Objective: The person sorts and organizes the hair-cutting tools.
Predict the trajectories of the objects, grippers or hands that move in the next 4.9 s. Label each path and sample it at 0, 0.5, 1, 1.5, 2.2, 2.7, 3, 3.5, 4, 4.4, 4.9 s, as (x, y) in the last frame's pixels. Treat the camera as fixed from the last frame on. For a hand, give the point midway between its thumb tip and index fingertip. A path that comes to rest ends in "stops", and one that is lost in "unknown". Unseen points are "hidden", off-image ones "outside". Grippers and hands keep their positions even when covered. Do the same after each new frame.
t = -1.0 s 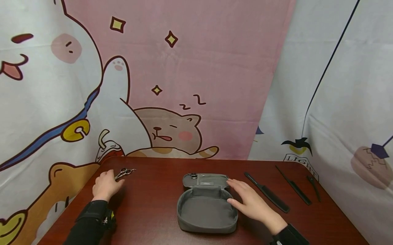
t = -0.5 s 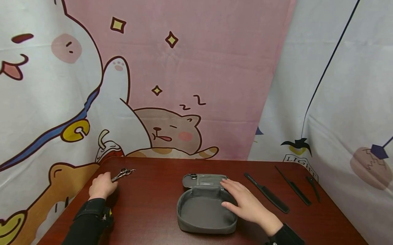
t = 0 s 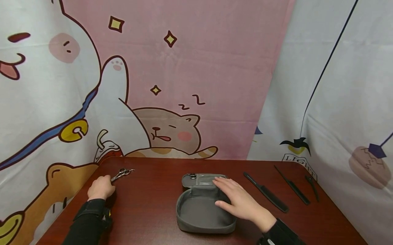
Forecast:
silver hair scissors: (120, 175) (120, 175) (119, 176) (119, 177) (135, 173) (150, 172) (160, 172) (171, 173) (182, 174) (187, 175) (187, 177)
left hand: (111, 186) (109, 187) (108, 188) (112, 190) (131, 184) (149, 181) (158, 181) (170, 184) (181, 186) (186, 187) (187, 189)
right hand: (216, 193) (210, 188) (205, 184) (200, 181) (195, 176) (194, 174) (191, 174) stops

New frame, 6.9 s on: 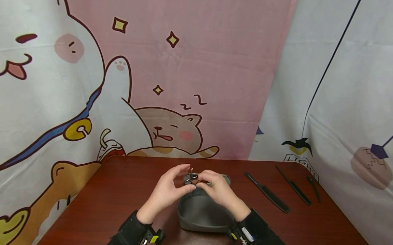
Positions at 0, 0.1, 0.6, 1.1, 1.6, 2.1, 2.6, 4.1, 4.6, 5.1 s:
silver hair scissors: (196, 180) (196, 180) (196, 183) (195, 185) (196, 187) (198, 186) (194, 186) (175, 182) stops
left hand: (194, 176) (195, 177) (192, 180) (192, 184) (192, 185) (189, 184) (183, 183) (161, 179) stops
right hand: (197, 187) (197, 187) (196, 189) (197, 189) (197, 189) (198, 184) (211, 180) (235, 175) (235, 177) (233, 180)

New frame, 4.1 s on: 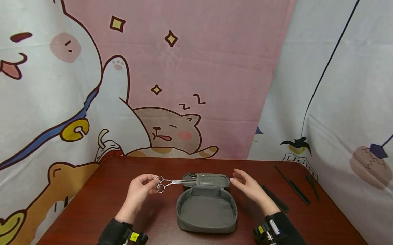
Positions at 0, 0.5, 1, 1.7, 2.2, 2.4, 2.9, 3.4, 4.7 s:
silver hair scissors: (174, 182) (172, 181) (173, 182) (174, 180) (174, 181) (174, 180) (173, 179) (176, 179) (191, 179)
left hand: (160, 180) (157, 179) (158, 180) (160, 177) (160, 177) (160, 177) (159, 176) (162, 176) (176, 178)

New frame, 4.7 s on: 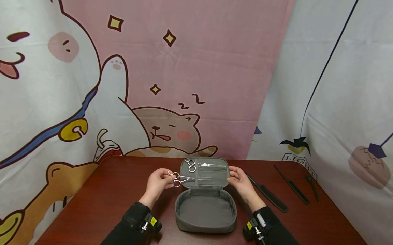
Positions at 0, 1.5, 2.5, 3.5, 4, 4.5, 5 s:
silver hair scissors: (190, 179) (198, 179) (203, 178) stops
left hand: (175, 177) (184, 174) (188, 172) (185, 178) (184, 189) (184, 198) (182, 201)

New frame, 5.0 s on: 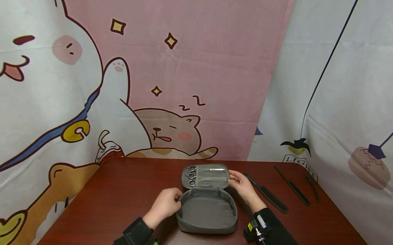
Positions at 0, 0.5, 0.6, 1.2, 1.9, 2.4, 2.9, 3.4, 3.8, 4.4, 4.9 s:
right hand: (230, 177) (230, 181) (230, 181) (231, 183) (244, 187) (253, 188) (265, 188) (272, 192) (274, 197) stops

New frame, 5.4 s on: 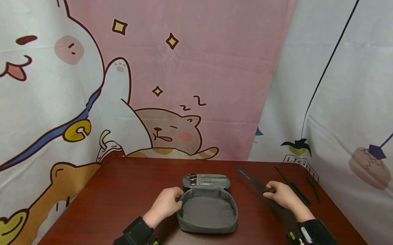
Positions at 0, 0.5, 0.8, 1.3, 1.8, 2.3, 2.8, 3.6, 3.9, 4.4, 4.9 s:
wide black comb with handle: (259, 186) (250, 185) (243, 192) (226, 203) (218, 204) (216, 203) (212, 199) (211, 197) (210, 199) (209, 206) (209, 210)
left hand: (185, 200) (191, 189) (199, 186) (214, 200) (216, 209) (215, 209) (211, 205) (207, 204) (206, 205) (205, 209) (203, 213)
right hand: (269, 195) (256, 193) (248, 192) (237, 191) (231, 193) (226, 193) (227, 186) (236, 194) (235, 199) (236, 205) (237, 207)

